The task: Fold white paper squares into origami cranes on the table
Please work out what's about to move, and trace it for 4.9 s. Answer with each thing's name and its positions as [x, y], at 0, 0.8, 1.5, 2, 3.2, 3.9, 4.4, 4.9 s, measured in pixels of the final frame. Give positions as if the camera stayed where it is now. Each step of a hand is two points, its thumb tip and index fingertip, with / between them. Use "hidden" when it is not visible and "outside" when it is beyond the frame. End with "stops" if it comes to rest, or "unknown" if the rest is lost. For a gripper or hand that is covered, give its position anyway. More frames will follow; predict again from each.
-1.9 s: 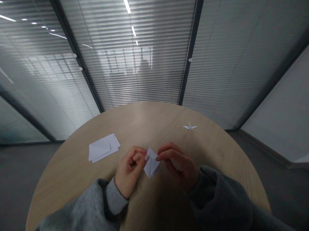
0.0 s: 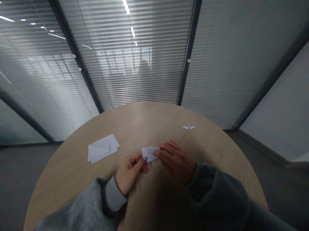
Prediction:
left hand: [152, 159]/[153, 161] [155, 163]/[158, 167] [159, 165]/[162, 170] [159, 166]/[162, 166] [157, 164]/[148, 143] [157, 169]/[155, 147] [157, 163]/[159, 167] [157, 164]/[160, 168]
right hand: [159, 154]/[154, 157] [159, 157]/[158, 159] [159, 157]/[158, 160] [159, 157]/[158, 161] [154, 156]/[156, 159] [155, 153]/[156, 156] [155, 154]/[160, 159] [156, 153]/[162, 160]

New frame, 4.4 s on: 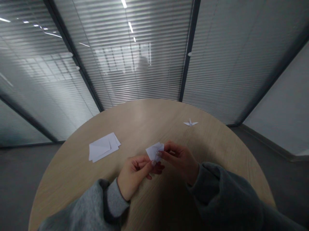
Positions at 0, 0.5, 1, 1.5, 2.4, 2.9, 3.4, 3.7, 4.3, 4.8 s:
partly folded white origami paper: [155, 152] [155, 153] [156, 153] [155, 154] [152, 155] [152, 156] [152, 157] [152, 159] stops
left hand: [158, 161]/[160, 164] [159, 161]/[161, 166] [156, 158]/[161, 165] [160, 165]/[160, 168] [160, 160]/[162, 170] [160, 162]/[162, 170] [159, 165]/[161, 167] [153, 161]/[152, 152] [153, 161]/[152, 157] [152, 159]/[151, 159]
right hand: [156, 152]/[161, 157] [157, 151]/[164, 157] [157, 151]/[163, 156] [156, 152]/[163, 158] [155, 156]/[160, 161] [157, 155]/[162, 161] [158, 158]/[165, 164] [156, 158]/[163, 164] [156, 158]/[159, 157] [156, 160]/[160, 160]

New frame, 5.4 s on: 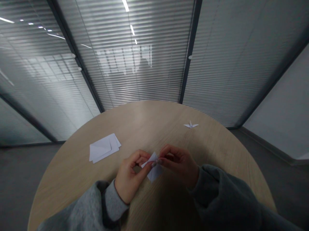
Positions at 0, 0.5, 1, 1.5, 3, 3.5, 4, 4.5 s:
partly folded white origami paper: [153, 166] [155, 168] [155, 170] [156, 171] [157, 172] [157, 171] [155, 165] [153, 160]
left hand: [154, 162]/[152, 164] [154, 163]/[153, 168] [155, 163]/[151, 172] [156, 164]/[150, 173] [157, 166]/[151, 174] [157, 166]/[152, 173] [151, 163]/[147, 167] [150, 162]/[151, 163]

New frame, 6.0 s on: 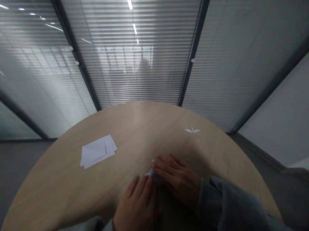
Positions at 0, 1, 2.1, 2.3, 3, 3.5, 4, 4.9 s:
partly folded white origami paper: [153, 174] [153, 178] [154, 175] [155, 174] [154, 175] [155, 173] [156, 174] [163, 174]
left hand: [158, 203]/[157, 184] [156, 201]/[155, 189] [161, 203]/[157, 179] [160, 206]/[157, 181] [152, 190]/[153, 186] [147, 182]/[155, 180] [146, 178]/[153, 178] [150, 169]/[155, 179]
right hand: [162, 175]/[151, 170] [156, 199]/[150, 172] [159, 201]/[153, 166] [161, 193]/[155, 172] [163, 182]/[156, 179] [163, 178]/[157, 173] [165, 172]/[159, 167] [165, 165]/[165, 168]

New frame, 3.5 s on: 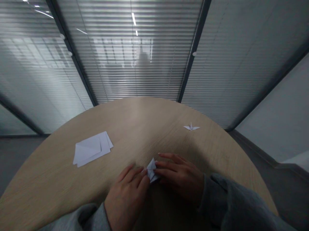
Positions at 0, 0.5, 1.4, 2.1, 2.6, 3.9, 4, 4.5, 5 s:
partly folded white origami paper: [152, 171] [153, 173] [160, 174] [160, 172] [160, 173] [154, 173] [153, 170] [152, 172] [152, 174]
left hand: [143, 181]/[151, 179] [142, 178]/[149, 177] [147, 168]/[151, 178] [150, 172]/[154, 181] [150, 173]/[155, 182] [156, 177]/[155, 184] [158, 178]/[156, 185] [156, 188]/[159, 183] [153, 191]/[157, 187]
right hand: [160, 178]/[154, 172] [162, 171]/[156, 166] [162, 165]/[162, 167] [163, 163]/[162, 164] [163, 163]/[162, 164] [158, 181]/[161, 174] [160, 179]/[160, 175] [159, 176]/[159, 179] [158, 180]/[154, 173]

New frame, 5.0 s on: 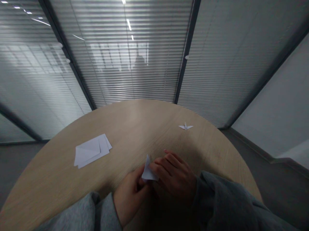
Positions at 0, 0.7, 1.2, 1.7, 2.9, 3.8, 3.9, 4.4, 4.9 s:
partly folded white origami paper: [149, 170] [152, 173] [154, 173] [153, 173] [146, 164] [148, 169] [149, 169] stops
left hand: [150, 186]/[154, 182] [151, 190]/[154, 188] [150, 188]/[154, 186] [152, 187]/[153, 187] [149, 173]/[147, 177] [156, 179]/[151, 186] [158, 180]/[152, 189] [160, 182]/[161, 192] [156, 179]/[155, 191]
right hand: [153, 174]/[150, 169] [155, 171]/[154, 171] [150, 172]/[155, 169] [153, 170]/[155, 170] [156, 168]/[155, 171] [154, 171]/[154, 172] stops

